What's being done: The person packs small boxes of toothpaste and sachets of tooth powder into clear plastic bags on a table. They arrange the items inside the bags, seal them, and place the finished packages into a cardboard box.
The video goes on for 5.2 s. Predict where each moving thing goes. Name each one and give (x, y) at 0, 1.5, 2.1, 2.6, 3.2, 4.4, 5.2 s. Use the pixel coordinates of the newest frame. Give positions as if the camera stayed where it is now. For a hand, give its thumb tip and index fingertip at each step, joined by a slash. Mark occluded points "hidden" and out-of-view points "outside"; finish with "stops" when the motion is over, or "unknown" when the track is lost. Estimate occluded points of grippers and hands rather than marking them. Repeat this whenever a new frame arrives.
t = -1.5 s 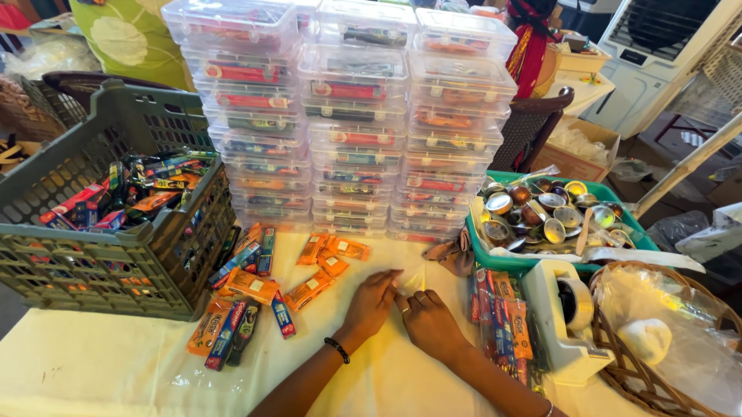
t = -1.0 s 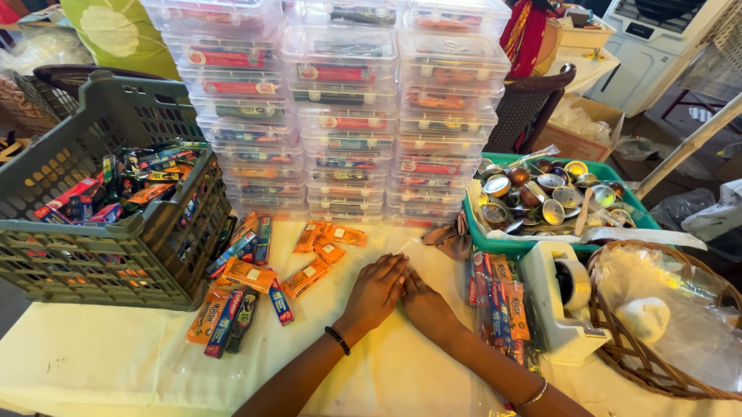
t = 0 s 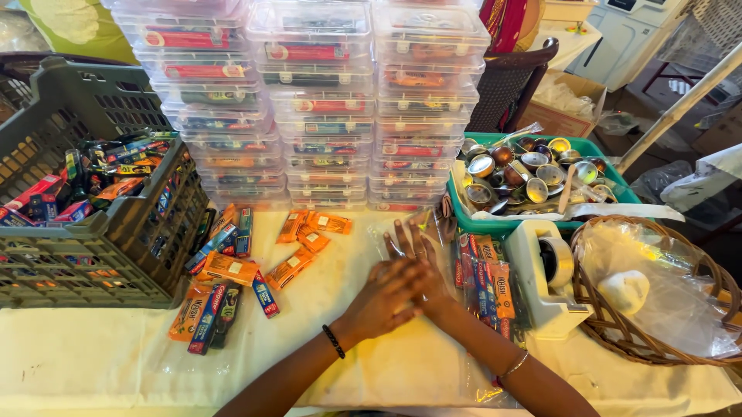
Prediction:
clear plastic bag: (408, 241) (413, 266) stops
orange tooth powder sachet: (291, 226) (305, 226) (423, 328) (423, 321) (443, 329) (423, 314) hidden
left hand: (419, 306)/(427, 272) (304, 233)/(297, 210) (407, 310)/(412, 305) (440, 371)/(443, 350) (443, 374)/(456, 352) (417, 346)/(427, 328) (443, 357)/(436, 347)
right hand: (393, 264)/(386, 234) (411, 278)/(393, 254) (409, 278)/(396, 254) stops

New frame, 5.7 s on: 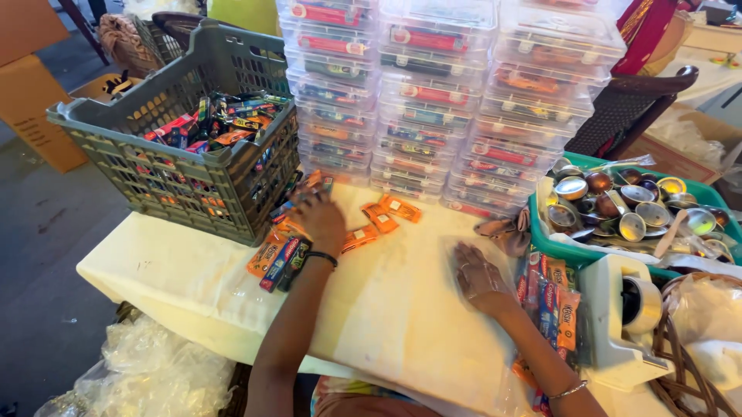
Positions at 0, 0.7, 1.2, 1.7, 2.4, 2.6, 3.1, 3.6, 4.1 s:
blue and red toothpaste box: (290, 206) (493, 271) (500, 358) (495, 339) (491, 330) (489, 326) (489, 325) (491, 325) (487, 313)
left hand: (331, 202)/(315, 183) (463, 299)/(474, 296) (482, 398)/(497, 398) (482, 378)/(500, 379) (477, 367)/(499, 358) (478, 362)/(498, 351) (475, 359)/(496, 351) (468, 351)/(487, 351) (471, 339)/(489, 331)
right hand: (460, 274)/(457, 249) (462, 273)/(459, 250) (462, 276)/(459, 257) (462, 277)/(459, 255) (463, 279)/(459, 269) (460, 277)/(460, 262) (464, 279)/(464, 264) (464, 278)/(466, 268) (466, 271)/(466, 248)

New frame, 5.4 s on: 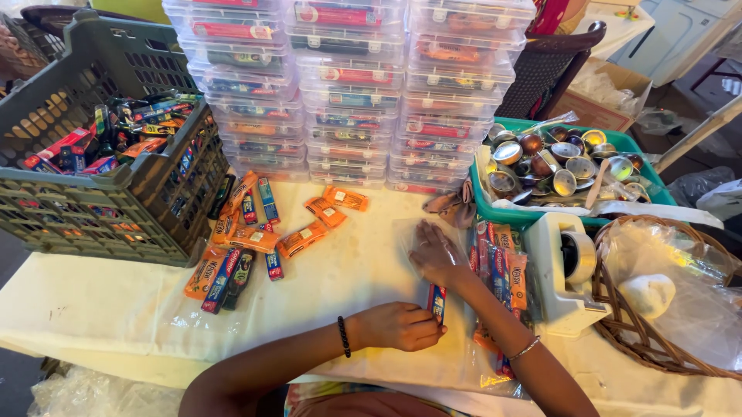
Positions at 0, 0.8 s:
blue and red toothpaste box: (437, 303) (438, 286)
left hand: (429, 332)/(438, 330) (432, 313)/(449, 299)

